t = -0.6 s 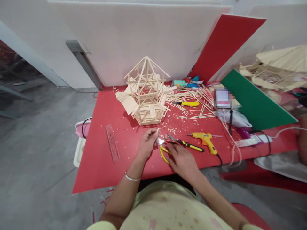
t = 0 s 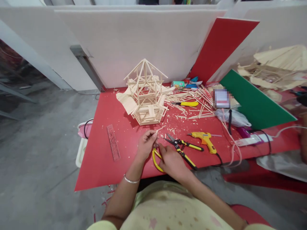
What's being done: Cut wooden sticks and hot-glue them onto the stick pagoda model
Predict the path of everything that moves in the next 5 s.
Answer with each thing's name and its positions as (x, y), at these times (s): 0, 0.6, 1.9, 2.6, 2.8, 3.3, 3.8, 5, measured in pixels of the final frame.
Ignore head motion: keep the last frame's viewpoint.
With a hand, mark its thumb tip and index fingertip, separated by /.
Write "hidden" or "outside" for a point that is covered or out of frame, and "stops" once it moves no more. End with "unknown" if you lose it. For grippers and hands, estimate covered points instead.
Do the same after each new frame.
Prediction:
yellow-handled scissors: (156, 157) (170, 157) (162, 161) (164, 161) (165, 162) (164, 160) stops
short wooden stick: (157, 132) (154, 137) (148, 146) (148, 148) (149, 148) (149, 144) stops
left hand: (158, 134)/(157, 134) (157, 139)/(158, 140) (149, 146)/(152, 149) (151, 146)/(150, 154) (153, 146)/(151, 153) (150, 144)/(151, 147) stops
right hand: (166, 158)/(161, 143) (165, 154)/(165, 142) (160, 157)/(156, 152) (159, 158)/(159, 155) (159, 158)/(160, 155) (159, 157)/(157, 151) (161, 156)/(158, 145) (162, 159)/(158, 151)

